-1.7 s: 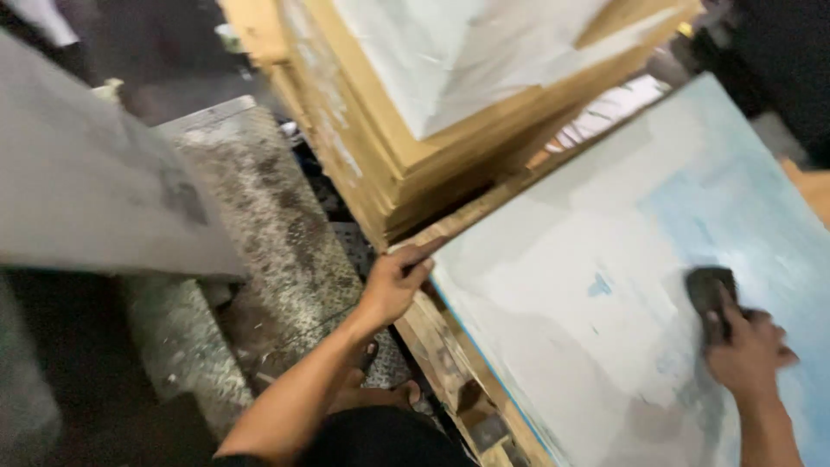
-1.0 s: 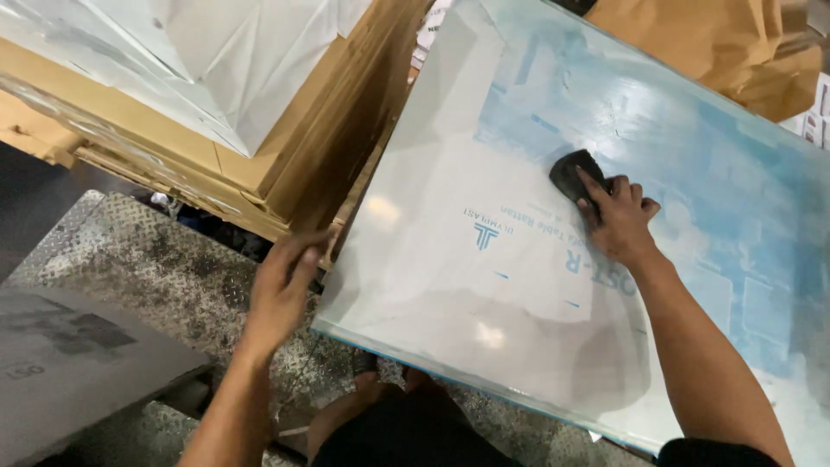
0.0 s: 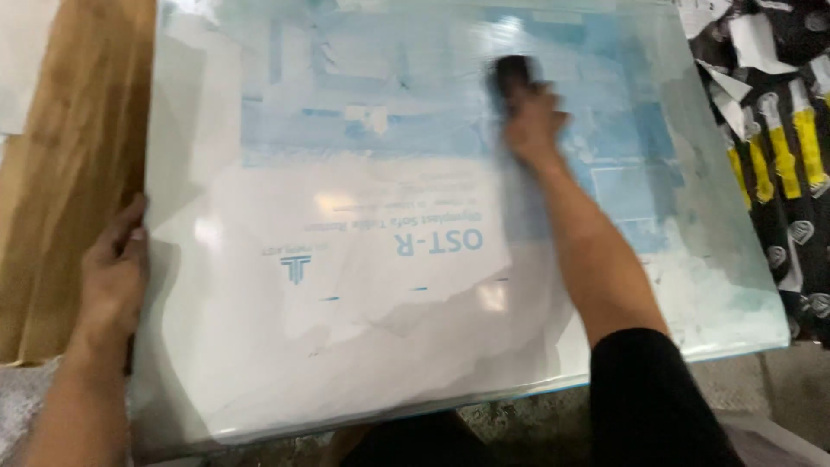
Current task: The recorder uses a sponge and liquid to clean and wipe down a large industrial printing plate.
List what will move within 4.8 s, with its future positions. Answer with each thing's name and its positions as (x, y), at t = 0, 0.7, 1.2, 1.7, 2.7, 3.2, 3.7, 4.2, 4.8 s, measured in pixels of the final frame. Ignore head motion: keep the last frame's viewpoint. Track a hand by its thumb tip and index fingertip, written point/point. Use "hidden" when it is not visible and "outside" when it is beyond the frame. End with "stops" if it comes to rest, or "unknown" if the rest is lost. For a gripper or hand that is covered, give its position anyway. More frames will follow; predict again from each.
black sponge: (515, 83) outside (594, 21) (232, 104) (578, 84) (242, 187) (446, 153) (527, 51) (158, 6)
large printing plate with blue OST-R artwork: (454, 169) (456, 173) (444, 175) (430, 190) (434, 178) (428, 177) (422, 176) (433, 179) (343, 165)
left hand: (139, 232)/(140, 202) (138, 236)/(138, 209) (135, 238)/(135, 211) (123, 248)/(122, 236) (118, 242)/(113, 224) unknown
right hand: (513, 115)/(516, 92) (366, 39)/outside (561, 50)/(581, 11) (294, 111)/(257, 84) (571, 118)/(575, 84) (304, 193)/(262, 169) (456, 200)/(444, 166) (493, 72)/(515, 48) (188, 39)/(171, 8)

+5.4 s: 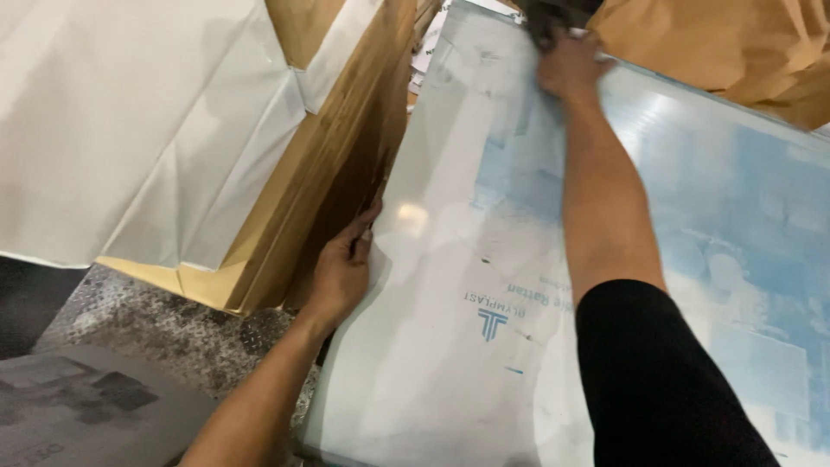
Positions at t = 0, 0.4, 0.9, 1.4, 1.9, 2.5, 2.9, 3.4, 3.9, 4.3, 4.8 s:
black sponge: (550, 18) (474, 45) outside (477, 173) (705, 95) (750, 164) (644, 118) (699, 128) (541, 117) (681, 172) (496, 171)
large printing plate with blue OST-R artwork: (648, 272) (650, 281) (646, 275) (642, 270) (667, 290) (660, 289) (653, 284) (582, 261) (600, 266) (603, 257) (617, 266)
right hand: (529, 43)/(540, 17) (496, 76)/(495, 44) outside (494, 193)/(469, 171) (659, 122)/(709, 93) (744, 188)/(761, 162) (623, 145)/(650, 119) (691, 159)/(703, 130) (519, 165)/(541, 119) (677, 216)/(682, 177) (481, 229)/(484, 188)

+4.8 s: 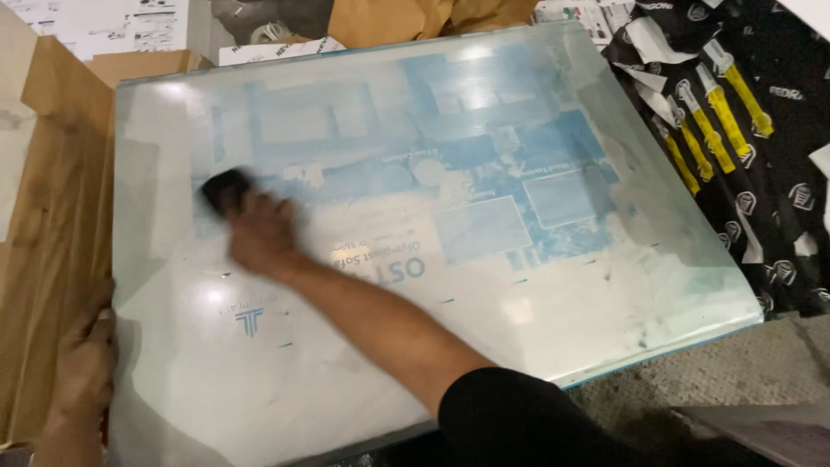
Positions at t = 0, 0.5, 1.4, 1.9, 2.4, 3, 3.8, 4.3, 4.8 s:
black sponge: (228, 193) (556, 124) (592, 153) (143, 347) (590, 208) (620, 268) (669, 311) (718, 217) (690, 211)
large printing plate with blue OST-R artwork: (396, 208) (393, 204) (390, 202) (401, 213) (400, 206) (402, 204) (411, 215) (418, 224) (393, 241)
right hand: (244, 243)/(236, 210) (546, 150)/(564, 120) (582, 176)/(594, 152) (198, 370)/(158, 332) (563, 240)/(588, 219) (597, 299)/(617, 276) (648, 345)/(666, 308) (720, 239)/(739, 209) (712, 220)/(700, 203)

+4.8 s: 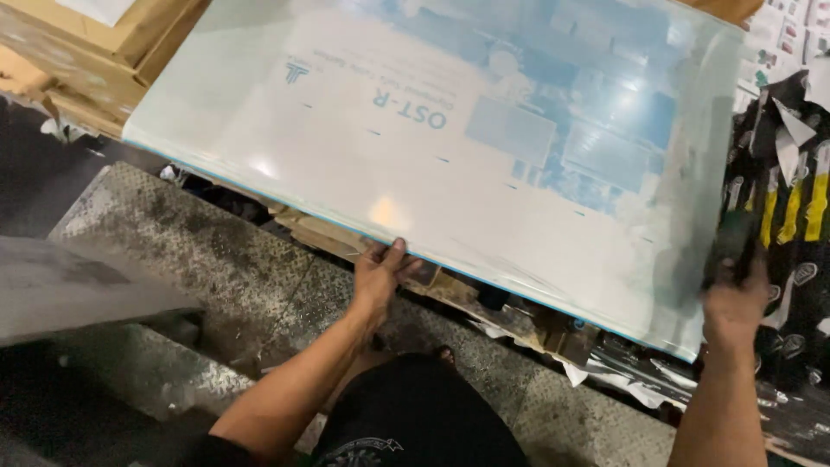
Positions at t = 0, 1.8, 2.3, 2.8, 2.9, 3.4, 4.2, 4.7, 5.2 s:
black sponge: (733, 246) (758, 31) (723, 126) (677, 250) (649, 277) (755, 375) (714, 91) (680, 175) (641, 273)
large printing plate with blue OST-R artwork: (454, 84) hidden (477, 56) (491, 82) (488, 80) (503, 94) (501, 60) (508, 63) (522, 67)
right hand: (748, 264)/(748, 244) (747, 45)/(763, 21) (716, 98)/(709, 82) (676, 285)/(671, 253) (634, 308)/(645, 274) (737, 391)/(761, 375) (724, 114)/(723, 93) (704, 119)/(697, 115) (654, 305)/(642, 274)

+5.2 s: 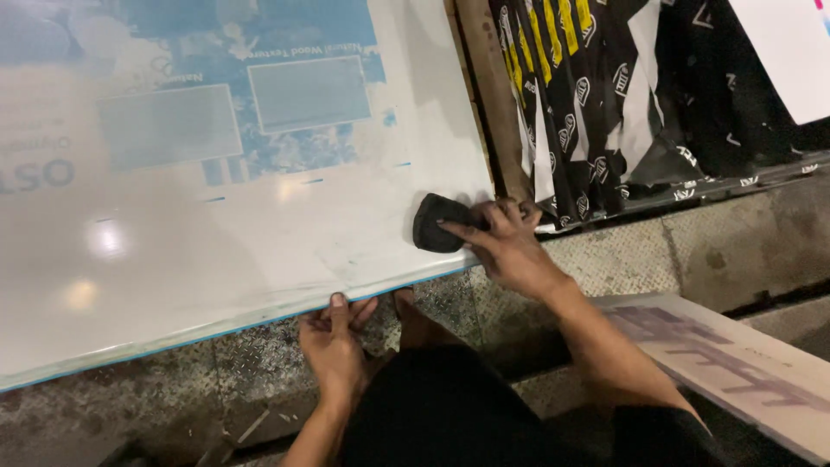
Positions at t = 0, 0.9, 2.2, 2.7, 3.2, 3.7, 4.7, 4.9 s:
black sponge: (444, 223) outside (427, 196) (315, 203) (147, 83) (181, 112) (252, 171) outside
large printing plate with blue OST-R artwork: (84, 104) (70, 101) (60, 104) (58, 98) (64, 92) (66, 107) (43, 99) (51, 87)
left hand: (337, 296)/(336, 288) (350, 319)/(316, 313) (336, 294)/(323, 293) (338, 292)/(327, 292) (349, 307)/(312, 303) (344, 310)/(334, 321) (341, 296)/(329, 298) (346, 299)/(327, 300)
right hand: (472, 246)/(443, 226) outside (468, 215)/(425, 202) (353, 183)/(308, 202) (194, 76)/(144, 76) outside (297, 159)/(242, 172) outside

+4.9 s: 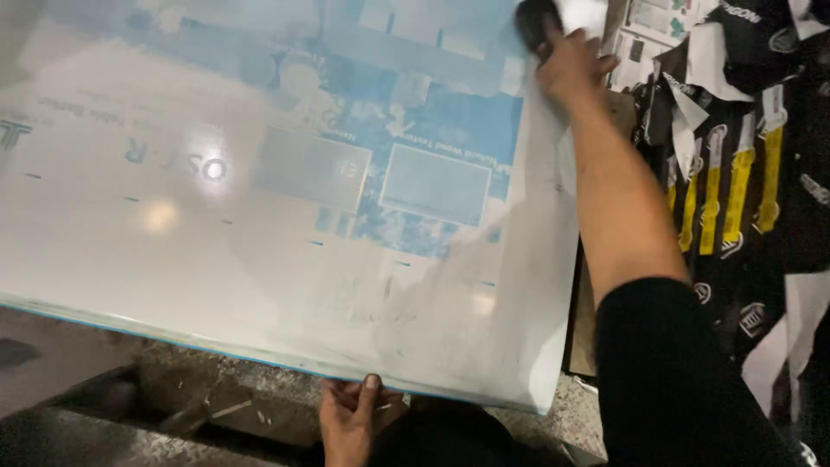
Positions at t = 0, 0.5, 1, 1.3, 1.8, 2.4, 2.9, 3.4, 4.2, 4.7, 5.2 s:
black sponge: (538, 25) (331, 103) (407, 257) (543, 239) (457, 423) (590, 302) (498, 372) (530, 317) outside (542, 267) (111, 94)
large printing plate with blue OST-R artwork: (240, 110) (234, 107) (226, 114) (226, 151) (234, 129) (306, 92) (276, 100) (279, 104) (284, 108) (275, 98) (284, 91)
left hand: (372, 377)/(355, 366) (368, 380)/(342, 362) (368, 373)/(355, 359) (324, 391)/(332, 367) (145, 322)/(127, 303) (224, 307)/(217, 290) outside unknown
right hand: (545, 52)/(547, 18) (382, 99)/(321, 108) (439, 285)/(400, 273) (519, 279)/(518, 241) (475, 458)/(482, 407) (620, 343)/(577, 307) (504, 413)/(502, 360) (510, 331)/(544, 318) outside (512, 278)/(550, 264) (114, 134)/(118, 94)

